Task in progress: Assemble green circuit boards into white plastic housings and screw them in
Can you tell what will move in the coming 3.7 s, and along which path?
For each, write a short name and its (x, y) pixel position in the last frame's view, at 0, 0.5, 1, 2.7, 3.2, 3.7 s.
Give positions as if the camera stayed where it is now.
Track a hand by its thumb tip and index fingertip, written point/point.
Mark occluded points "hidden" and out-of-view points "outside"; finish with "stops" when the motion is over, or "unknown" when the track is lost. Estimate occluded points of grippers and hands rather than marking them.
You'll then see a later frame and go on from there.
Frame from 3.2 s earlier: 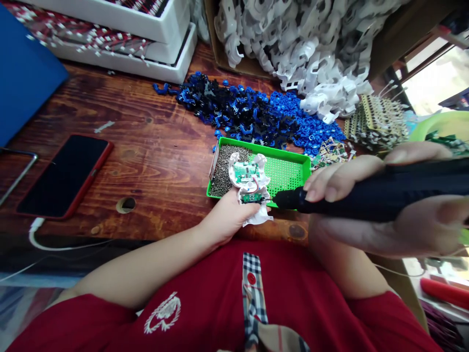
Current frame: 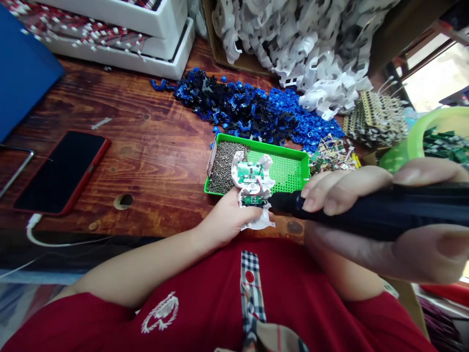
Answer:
black electric screwdriver: hidden (379, 234) (384, 202) hidden (377, 202) (386, 195)
white plastic housing with two circuit boards: (253, 188) (251, 194) (242, 191) (249, 201) (251, 207) (241, 198)
left hand: (268, 214)/(270, 195) (265, 216)/(260, 193) (255, 211)/(252, 191) (259, 222)/(254, 196) (262, 225)/(257, 197) (252, 218)/(250, 195)

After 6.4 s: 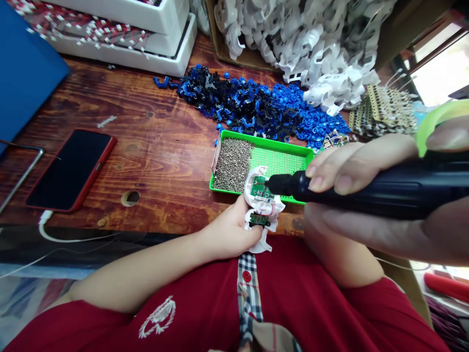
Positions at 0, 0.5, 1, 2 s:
white plastic housing with two circuit boards: (262, 206) (263, 210) (248, 195) (243, 187)
left hand: (265, 228)/(269, 199) (267, 232)/(271, 205) (258, 215)/(255, 192) (256, 208)/(247, 181)

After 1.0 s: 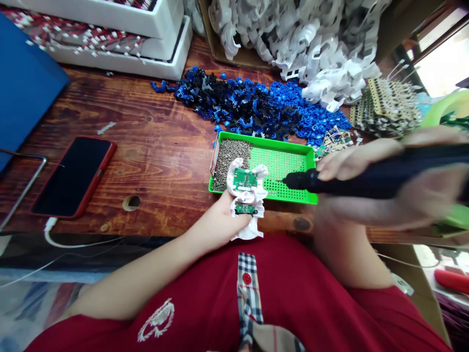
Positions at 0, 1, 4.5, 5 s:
white plastic housing with two circuit boards: (247, 197) (241, 189) (254, 197) (254, 199)
left hand: (257, 216)/(254, 193) (254, 209)/(246, 182) (264, 216)/(259, 185) (260, 221)/(257, 189)

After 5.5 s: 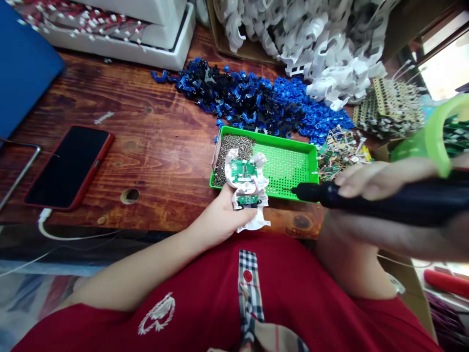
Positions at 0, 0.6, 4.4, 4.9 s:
black electric screwdriver: (399, 199) (390, 175) outside outside
white plastic housing with two circuit boards: (247, 188) (241, 184) (274, 199) (271, 201)
left hand: (261, 210)/(252, 185) (256, 204)/(246, 173) (283, 224)/(277, 194) (281, 223)/(279, 194)
right hand: outside/(447, 173) (349, 175)/(348, 161) (331, 219)/(340, 214) (296, 220)/(282, 207)

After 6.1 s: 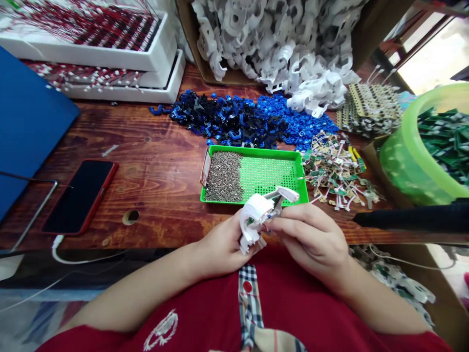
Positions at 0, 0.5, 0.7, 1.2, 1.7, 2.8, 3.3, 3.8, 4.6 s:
white plastic housing with two circuit boards: (264, 212) (264, 209) (271, 214) (275, 224) (276, 216) hidden hidden hidden hidden
white plastic housing: hidden hidden hidden hidden hidden hidden hidden (325, 45) (274, 209)
left hand: (258, 246)/(264, 236) (259, 240)/(266, 219) (261, 242)/(271, 216) (254, 241)/(274, 221) (262, 241)/(269, 206) (308, 95)/(302, 89) unknown
right hand: (280, 230)/(269, 224) (290, 224)/(288, 215) (283, 229)/(284, 197) (270, 240)/(273, 215) (288, 233)/(278, 201) outside/(465, 221) (450, 182)/(452, 177) (450, 184)/(451, 180) (381, 264)/(388, 263)

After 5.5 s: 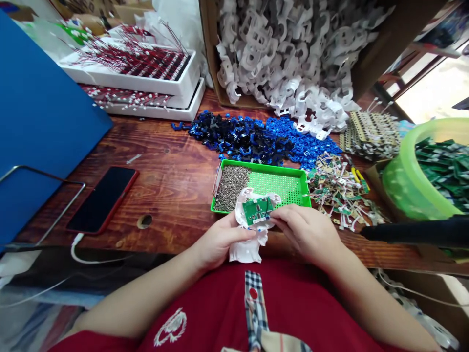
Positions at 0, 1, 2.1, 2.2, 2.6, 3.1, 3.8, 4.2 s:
white plastic housing: (252, 225) (248, 224) (240, 228) (238, 230) (233, 223) (235, 218) (239, 218) (242, 215)
green circuit board: (257, 210) (249, 209) (240, 206) (241, 208) (233, 203) (235, 202) (239, 200) (241, 198)
small blue plastic part: hidden hidden hidden hidden hidden (233, 230) (236, 225) (240, 223)
left hand: (260, 237)/(264, 211) (254, 220)/(254, 206) (238, 230)/(248, 213) (235, 241)/(247, 214) (230, 240)/(240, 209) (227, 247)/(238, 198) (243, 243)/(242, 206) (249, 233)/(245, 202)
right hand: (276, 224)/(272, 218) (262, 223)/(259, 220) (297, 158)/(300, 159) (293, 155)/(299, 154) (292, 156)/(300, 154) (240, 238)/(240, 234) (243, 235)/(242, 231) (249, 233)/(246, 226)

